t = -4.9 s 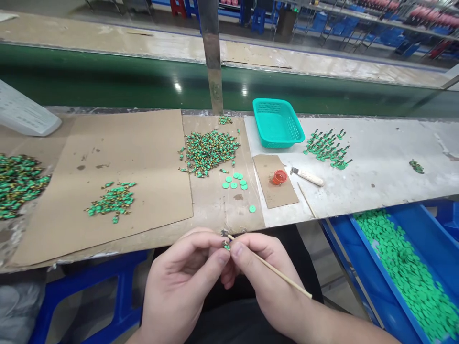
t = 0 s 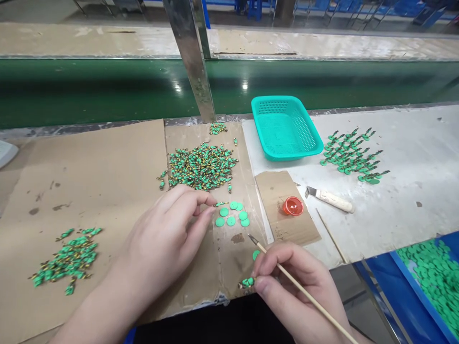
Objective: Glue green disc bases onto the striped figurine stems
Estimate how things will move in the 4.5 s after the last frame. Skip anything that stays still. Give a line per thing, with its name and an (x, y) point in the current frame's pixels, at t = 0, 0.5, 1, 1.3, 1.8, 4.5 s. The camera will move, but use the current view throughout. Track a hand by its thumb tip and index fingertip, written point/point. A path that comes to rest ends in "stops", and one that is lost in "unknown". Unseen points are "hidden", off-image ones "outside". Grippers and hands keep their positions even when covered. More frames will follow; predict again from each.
wooden glue applicator stick: (303, 290) (293, 288) (301, 294) (316, 312) (320, 328) (332, 255)
green striped figurine: (247, 283) (241, 284) (242, 279) (249, 290) (251, 316) hidden
green striped figurine: (220, 204) (222, 204) (213, 197) stops
left hand: (207, 207)/(209, 208) (208, 213)/(209, 214) (202, 205)/(205, 202) (234, 279)/(233, 267) (249, 314)/(242, 301) (243, 301)/(257, 291)
right hand: (252, 282)/(258, 280) (245, 281)/(253, 281) (244, 278)/(251, 277) (249, 294)/(261, 288) (253, 339)/(264, 305) (282, 257)/(280, 261)

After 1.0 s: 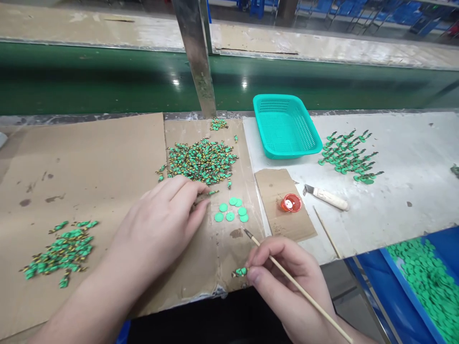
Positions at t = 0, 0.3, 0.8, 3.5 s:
wooden glue applicator stick: (298, 286) (312, 302) (316, 316) (328, 248)
green striped figurine: (240, 272) (248, 282) (250, 306) hidden
left hand: (202, 200)/(204, 197) (233, 272)/(233, 261) (248, 304)/(241, 293) (240, 294)/(254, 284)
right hand: (242, 271)/(249, 270) (248, 286)/(260, 280) (253, 326)/(262, 296) (280, 251)/(278, 254)

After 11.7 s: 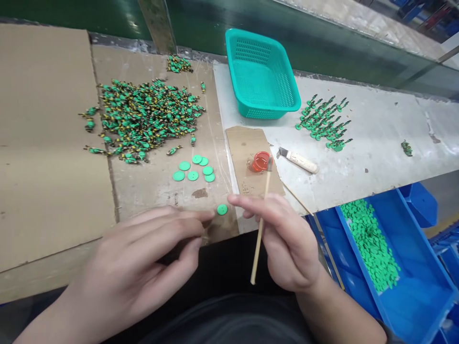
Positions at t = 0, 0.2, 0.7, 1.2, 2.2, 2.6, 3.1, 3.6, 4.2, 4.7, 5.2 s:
wooden glue applicator stick: (262, 220) (277, 196) (278, 193) (280, 190) (252, 175) (235, 179) (252, 181) (241, 196) (318, 184) (284, 203) (305, 238)
green striped figurine: hidden (194, 232) (220, 206) (223, 207) (226, 207) (225, 208) (225, 209) (224, 209) (223, 209) (195, 273) hidden
green disc base: (222, 209) (222, 209) (222, 209) (222, 209) (222, 209) (222, 209) (222, 209) (222, 209) (222, 208) (208, 268) hidden
left hand: (193, 236)/(206, 237) (184, 230)/(192, 229) (211, 211)/(220, 206) (214, 210)/(225, 209) (212, 219)/(232, 211) (208, 218)/(230, 209) (216, 215)/(227, 210) (215, 215)/(225, 213) (215, 212)/(222, 210) (186, 259)/(194, 259) unknown
right hand: (260, 227)/(236, 204) (268, 212)/(257, 199) (259, 207)/(260, 198) (263, 205)/(264, 194) (249, 198)/(243, 204) (239, 202)/(229, 204) (249, 200)/(240, 202) (241, 209)/(231, 210) (282, 206)/(279, 206) (266, 214)/(266, 217) (295, 252)/(293, 257)

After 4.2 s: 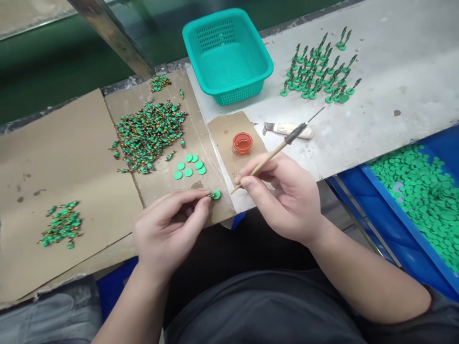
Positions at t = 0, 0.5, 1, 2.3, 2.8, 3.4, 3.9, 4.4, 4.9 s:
wooden glue applicator stick: (276, 151) (260, 178) (284, 209) (211, 286) (272, 256) (190, 177) (188, 182) (213, 207) outside
green striped figurine: (212, 195) (173, 243) hidden hidden hidden hidden hidden hidden hidden
green disc base: (216, 195) (194, 240) hidden hidden hidden hidden hidden hidden hidden
left hand: (206, 199)/(210, 196) (165, 234)/(168, 233) unknown
right hand: (242, 181)/(238, 182) (241, 192)/(247, 196) (270, 223)/(271, 227) (189, 284)/(186, 299) (229, 224)/(232, 235) (187, 178)/(183, 189) (195, 186)/(181, 195) (202, 211)/(197, 221) outside

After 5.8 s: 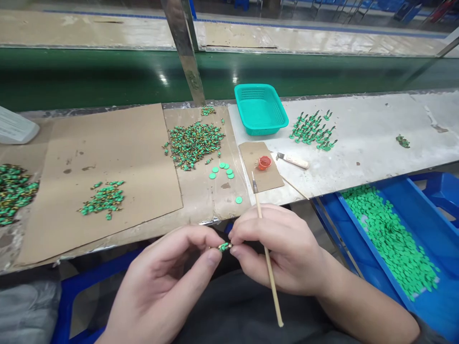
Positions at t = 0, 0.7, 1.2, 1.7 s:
left hand: (216, 245)/(217, 250) (215, 250)/(219, 254) (213, 252)/(219, 258) (215, 242)/(209, 278)
right hand: (233, 248)/(232, 257) (232, 253)/(232, 254) (230, 258)/(231, 260) (229, 259)/(229, 260)

